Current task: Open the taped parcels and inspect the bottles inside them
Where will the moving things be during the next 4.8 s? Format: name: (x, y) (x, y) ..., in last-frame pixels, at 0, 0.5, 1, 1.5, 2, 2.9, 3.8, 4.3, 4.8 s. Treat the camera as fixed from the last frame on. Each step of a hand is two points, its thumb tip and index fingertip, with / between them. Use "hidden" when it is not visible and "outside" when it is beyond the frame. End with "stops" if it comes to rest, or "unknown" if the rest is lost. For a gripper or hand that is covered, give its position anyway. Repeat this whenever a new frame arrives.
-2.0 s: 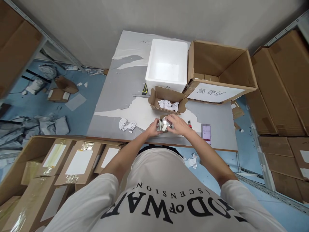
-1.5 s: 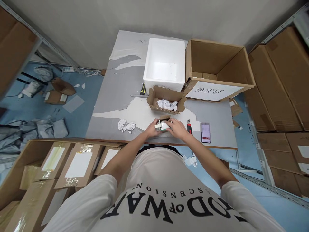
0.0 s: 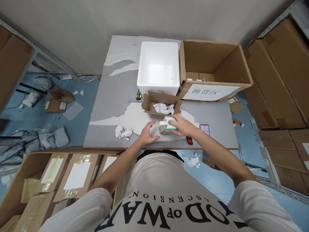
green and white product box: (168, 127) (262, 34) (212, 79) (211, 79) stops
open cardboard box with packing paper: (162, 106) (162, 106) (162, 106) (162, 106) (162, 106) (162, 106) (225, 134) (274, 181) hidden
crumpled white paper wad: (124, 133) (124, 133) (124, 133) (124, 133) (124, 133) (138, 108) (192, 122) (244, 170) hidden
left hand: (160, 137)/(156, 123) (160, 143)/(158, 135) (159, 148)/(157, 141) (162, 149)/(159, 142) (145, 140)/(142, 136) (139, 109)/(136, 102) (198, 124)/(195, 122) (262, 174)/(258, 167) (148, 145)/(146, 138)
right hand: (170, 131)/(168, 126) (277, 26)/(308, 12) (212, 78)/(220, 75) unknown

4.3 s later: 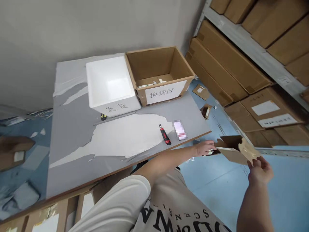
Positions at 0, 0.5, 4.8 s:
open cardboard box with packing paper: (237, 150) hidden (204, 155)
left hand: (220, 150)/(220, 144) (111, 167)/(109, 160) (123, 137)/(129, 131)
right hand: (254, 158)/(259, 160) (137, 140)/(137, 136) (147, 129)/(146, 126)

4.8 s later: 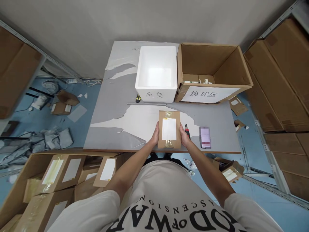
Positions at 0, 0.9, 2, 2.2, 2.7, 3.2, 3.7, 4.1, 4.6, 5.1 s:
taped parcel with white labels: (169, 130) (170, 129) (161, 127) (162, 126) (163, 127) (163, 128) (162, 128) (163, 133) stops
left hand: (157, 125)/(161, 121) (156, 106)/(164, 111) (148, 140)/(147, 131) (147, 136)/(147, 130) (149, 125)/(149, 125) (146, 128)/(147, 126) (150, 139)/(150, 134) (146, 131)/(146, 133) (149, 134)/(148, 130) (148, 144)/(148, 138)
right hand: (180, 125)/(178, 122) (190, 146)/(179, 143) (176, 141)/(178, 130) (173, 138)/(173, 134) (177, 125)/(178, 131) (181, 128)/(178, 129) (176, 140)/(175, 139) (178, 131)/(180, 137) (178, 128)/(180, 133) (178, 144)/(179, 134)

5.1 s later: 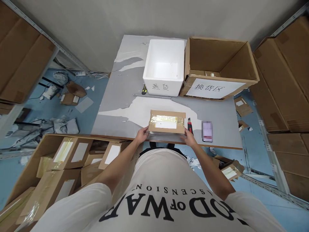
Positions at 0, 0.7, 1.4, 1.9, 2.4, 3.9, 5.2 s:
taped parcel with white labels: (167, 122) (166, 121) (166, 121) (166, 120) (167, 120) (167, 115) (165, 115)
red and black utility knife: (190, 126) (190, 126) (190, 126) (190, 126) (190, 126) (193, 119) (158, 104)
left hand: (152, 132)/(152, 128) (150, 118)/(151, 119) (150, 128)/(149, 126) (152, 129)/(153, 127) (150, 115)/(150, 117) (162, 125)/(161, 118) (161, 125)/(161, 119)
right hand: (181, 135)/(182, 126) (182, 121)/(181, 125) (185, 127)/(185, 125) (181, 131)/(180, 126) (182, 117)/(182, 124) (193, 124)/(197, 119) (173, 114)/(163, 112)

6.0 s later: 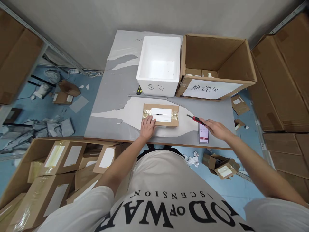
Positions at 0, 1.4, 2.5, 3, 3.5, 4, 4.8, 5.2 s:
red and black utility knife: (197, 120) (187, 129) (181, 126) (185, 110) (184, 123) (183, 137) (187, 115) (181, 107)
left hand: (156, 126)/(156, 120) (162, 127)/(157, 108) (145, 106)/(146, 105) (147, 123)/(145, 122) (156, 136)/(153, 136) (155, 106)/(154, 102) (145, 112)/(146, 110) unknown
right hand: (205, 126)/(197, 119) (190, 132)/(188, 125) (180, 126)/(181, 123) (183, 109)/(184, 109) unknown

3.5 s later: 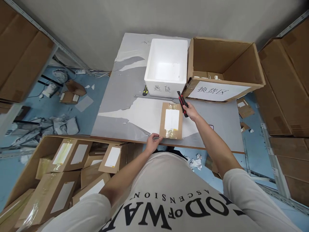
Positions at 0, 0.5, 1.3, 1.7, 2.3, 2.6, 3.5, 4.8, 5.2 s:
red and black utility knife: (191, 125) (190, 138) (194, 117) (189, 109) (196, 127) (195, 128) (198, 136) hidden (193, 134)
left hand: (163, 138)/(159, 137) (162, 108)/(161, 104) (152, 113)/(153, 112) unknown

